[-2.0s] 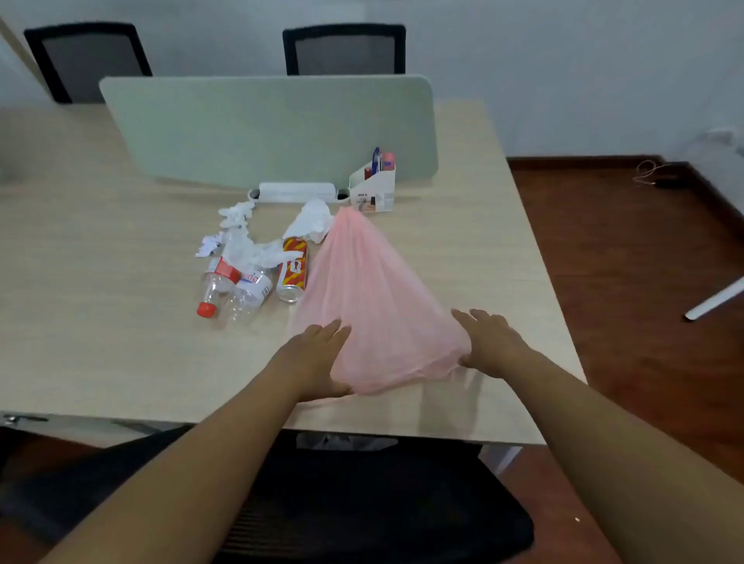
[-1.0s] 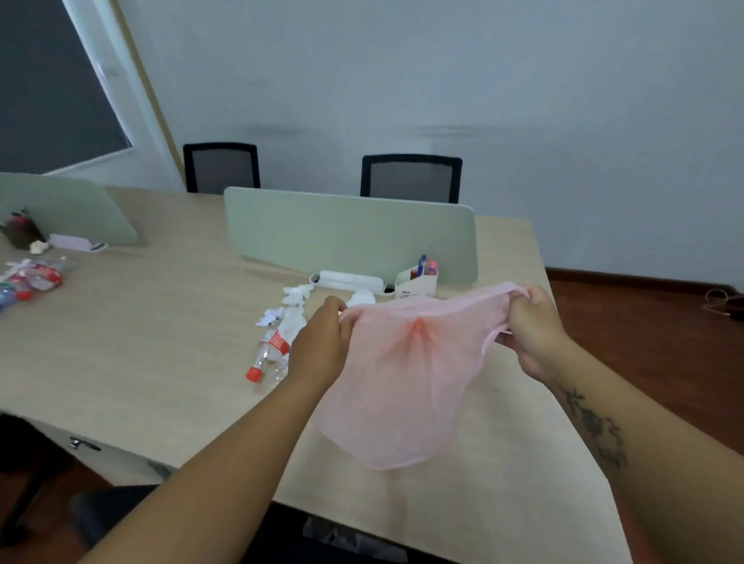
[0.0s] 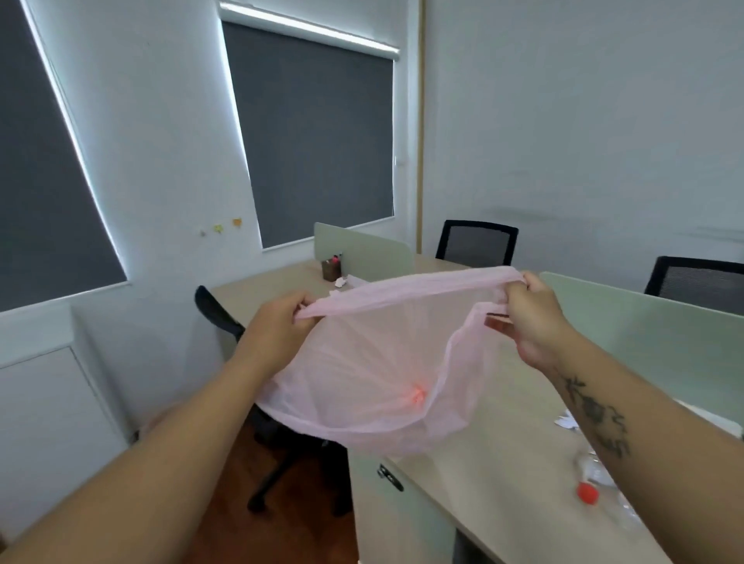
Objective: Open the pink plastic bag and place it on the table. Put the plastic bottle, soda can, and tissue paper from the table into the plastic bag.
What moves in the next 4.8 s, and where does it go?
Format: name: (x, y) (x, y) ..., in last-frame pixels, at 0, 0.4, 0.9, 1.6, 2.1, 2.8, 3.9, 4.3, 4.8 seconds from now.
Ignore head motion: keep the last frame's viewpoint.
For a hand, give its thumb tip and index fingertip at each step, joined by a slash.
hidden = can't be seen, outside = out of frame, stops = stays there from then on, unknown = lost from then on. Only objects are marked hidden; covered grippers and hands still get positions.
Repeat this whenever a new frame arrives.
pink plastic bag: (389, 361) (384, 362) (426, 342) (465, 352) (456, 342) (473, 363) (471, 355) (479, 360) (490, 373)
clear bottle with red label and red cap: (593, 474) hidden hidden (590, 442) (489, 373) hidden hidden hidden hidden
red and yellow soda can: (704, 513) (704, 513) (704, 513) (704, 513) (704, 513) (704, 513) (704, 513) (704, 513) outside
left hand: (319, 314)/(317, 319) (349, 329)/(344, 339) (417, 304)/(411, 313) (490, 333)/(477, 339) (477, 318)/(467, 326) (513, 342)/(508, 351) (500, 317)/(490, 326) (510, 333)/(500, 342) (534, 357)/(526, 365)
right hand: (512, 284)/(494, 276) (469, 339)/(462, 325) (502, 335)/(509, 337) (573, 454)/(607, 446) (483, 383)/(496, 369) (591, 470)/(608, 464) (468, 367)/(485, 348) (559, 425)/(572, 424) (733, 526)/outside

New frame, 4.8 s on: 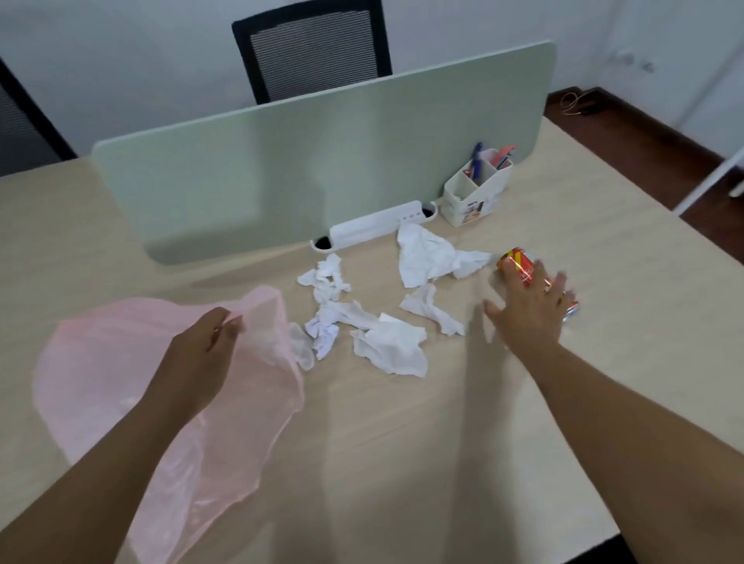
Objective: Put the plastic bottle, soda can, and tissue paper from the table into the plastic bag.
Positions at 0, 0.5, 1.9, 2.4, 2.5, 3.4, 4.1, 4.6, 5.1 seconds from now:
pink plastic bag: (198, 419) (211, 405) (171, 409) (136, 424) (115, 429) (179, 407) (152, 423) (168, 403) (199, 346)
red and yellow soda can: (535, 280) (414, 292) (202, 397) stops
crumpled white paper wad: (323, 331) (323, 331) (305, 342) (168, 370) (135, 392) (163, 447) stops
flat white tissue: (392, 345) (392, 345) (392, 345) (392, 345) (392, 345) (391, 330) (160, 381) (200, 399) (200, 399)
left hand: (234, 320)/(235, 341) (228, 290)/(231, 306) (152, 304)/(161, 332) (83, 283)/(66, 316) (48, 287)/(28, 325) (201, 297)/(209, 307) (93, 293)/(81, 326) (161, 280)/(164, 300) (238, 246)/(240, 257)
right hand: (485, 308)/(508, 268) (420, 325)/(413, 274) (307, 344)/(309, 343) (156, 388)/(143, 387) (104, 410)/(99, 401) (376, 345)/(408, 299) (144, 410)/(150, 351) (262, 345)/(264, 300) (398, 278)/(425, 230)

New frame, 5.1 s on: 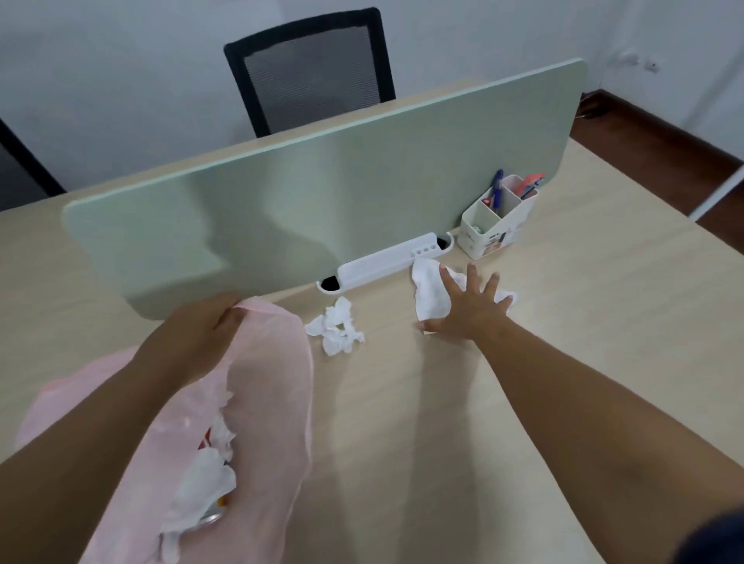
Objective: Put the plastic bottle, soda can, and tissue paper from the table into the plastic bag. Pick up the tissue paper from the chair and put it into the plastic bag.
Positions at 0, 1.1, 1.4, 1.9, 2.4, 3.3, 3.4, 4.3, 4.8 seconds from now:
pink plastic bag: (192, 436) (100, 553) (131, 518) (174, 468) (141, 512) outside outside outside outside
large white tissue: (442, 291) (135, 435) (185, 434) (185, 434) (185, 434) (185, 434) hidden hidden hidden
small crumpled white tissue: (335, 328) (335, 328) (335, 328) (323, 325) (240, 384) hidden hidden hidden hidden
left hand: (235, 308)/(238, 323) (17, 383)/outside (83, 353)/(85, 382) (184, 329)/(186, 350) (95, 354)/(89, 385) outside outside outside outside
right hand: (415, 326)/(442, 269) (120, 509)/(134, 396) (190, 419)/(199, 409) (308, 357)/(313, 304) (232, 388)/(244, 396) (240, 477)/(250, 481) (243, 436)/(242, 449) outside outside

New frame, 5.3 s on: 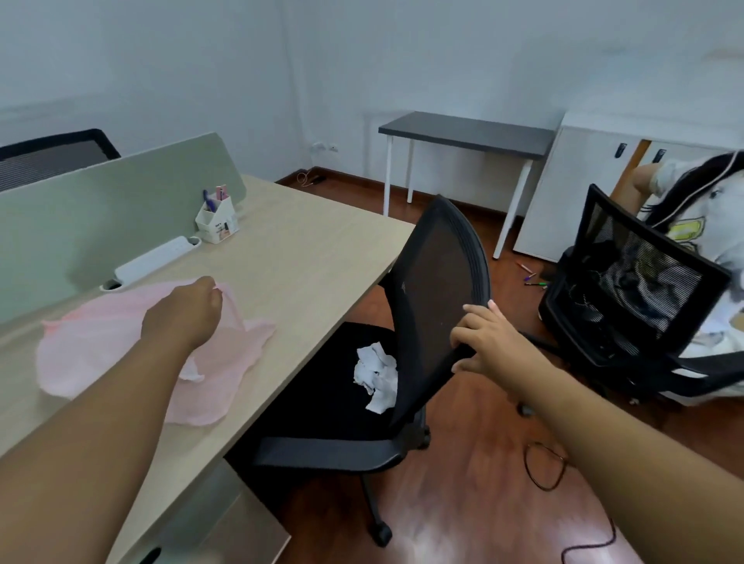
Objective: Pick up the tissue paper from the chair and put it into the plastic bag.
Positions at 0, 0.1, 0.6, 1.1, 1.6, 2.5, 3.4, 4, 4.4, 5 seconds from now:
pink plastic bag: (163, 355) (166, 355) (147, 354) (158, 354) (230, 335) (218, 341) (162, 339) (53, 339) (74, 330) (161, 336)
black mesh office chair: (395, 361) (406, 365) (428, 368) stops
bunch of white tissue sheets: (377, 376) (377, 376) (377, 376) (377, 376) (387, 376) (391, 400) (313, 305) (123, 341) (211, 358) (211, 358)
left hand: (209, 288)/(207, 304) (213, 289)/(210, 305) (228, 324)/(226, 328) (272, 344)/(266, 347) (269, 339)/(263, 347) (269, 343)/(265, 349) (182, 256)/(177, 273) outside (13, 249)/(6, 268) (162, 241)/(155, 251)
right hand: (451, 369)/(451, 347) (469, 369)/(465, 348) (374, 398)/(364, 361) (370, 402)/(375, 375) (398, 404)/(376, 369) (397, 400)/(393, 391) (306, 307)/(305, 305) (115, 350)/(77, 323) (176, 333)/(160, 321) (429, 289)/(442, 222)

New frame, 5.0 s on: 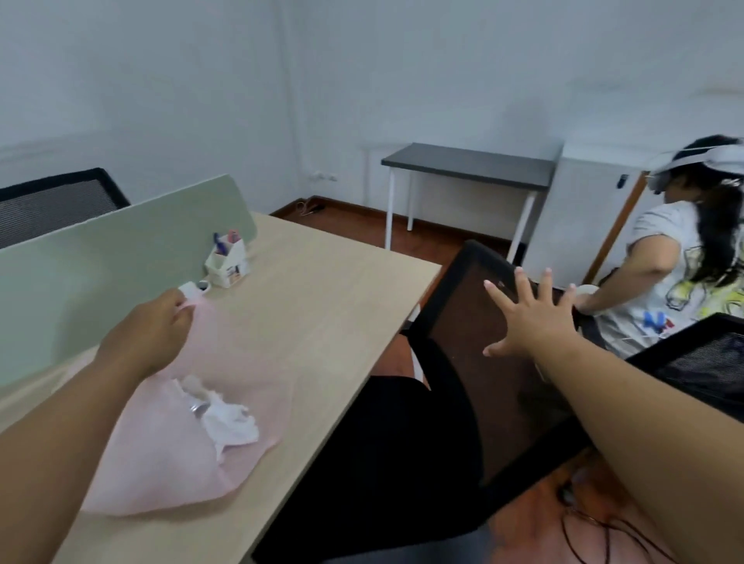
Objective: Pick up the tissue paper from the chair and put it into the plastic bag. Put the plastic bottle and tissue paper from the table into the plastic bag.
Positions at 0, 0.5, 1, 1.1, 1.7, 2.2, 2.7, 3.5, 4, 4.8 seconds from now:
pink plastic bag: (186, 419) (199, 420) (196, 416) (193, 421) (185, 424) (192, 421) (179, 421) (104, 416) outside outside
black mesh office chair: (453, 430) (446, 416) (449, 422) (450, 426) (436, 402) (413, 400) (393, 385) (393, 385) hidden hidden
left hand: (187, 307)/(180, 318) (217, 306)/(211, 320) (214, 309)/(208, 324) (212, 314)/(206, 328) (196, 321)/(193, 332) (214, 312)/(203, 326) (172, 307)/(165, 314) outside unknown
right hand: (480, 350)/(490, 276) (501, 368)/(515, 310) (514, 374)/(528, 329) (516, 375)/(530, 330) (493, 354)/(509, 311) (405, 347)/(422, 348) (352, 348)/(375, 361) (190, 359)/(187, 366) outside outside

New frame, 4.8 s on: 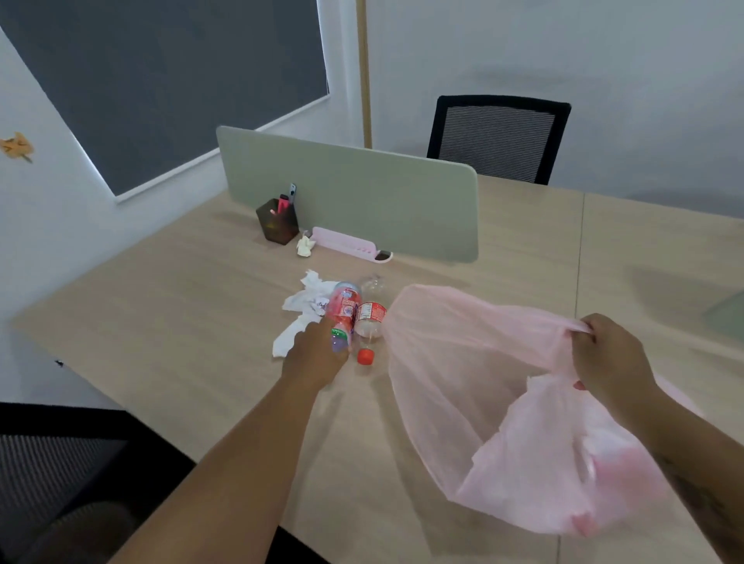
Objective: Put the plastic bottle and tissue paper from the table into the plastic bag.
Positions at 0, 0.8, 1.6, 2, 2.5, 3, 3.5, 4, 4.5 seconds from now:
pink plastic bag: (523, 413) (531, 403) (572, 436) (533, 414) (521, 412) (558, 429) (602, 457) (518, 399) (474, 375)
bottle with pink label and blue cap: (342, 314) (314, 335) (491, 376) (481, 360) stops
clear bottle with red label and red cap: (370, 319) (370, 319) (370, 319) (371, 314) (370, 321) (354, 350) (520, 389) (451, 384) (451, 384)
left hand: (348, 346)/(333, 324) (311, 379)/(295, 369) (479, 389)/(475, 388) (371, 336)/(367, 335) (356, 352)/(352, 349) (312, 392)/(312, 394) (495, 414)/(493, 411) (347, 363)/(309, 313) (319, 350)/(329, 296)
right hand: (591, 335)/(570, 343) (582, 323)/(565, 332) (629, 360)/(608, 368) (595, 338)/(577, 345) (589, 339)/(574, 346) (602, 365)/(585, 371) (680, 402)/(647, 405) (525, 322)/(507, 326) (477, 301)/(466, 311)

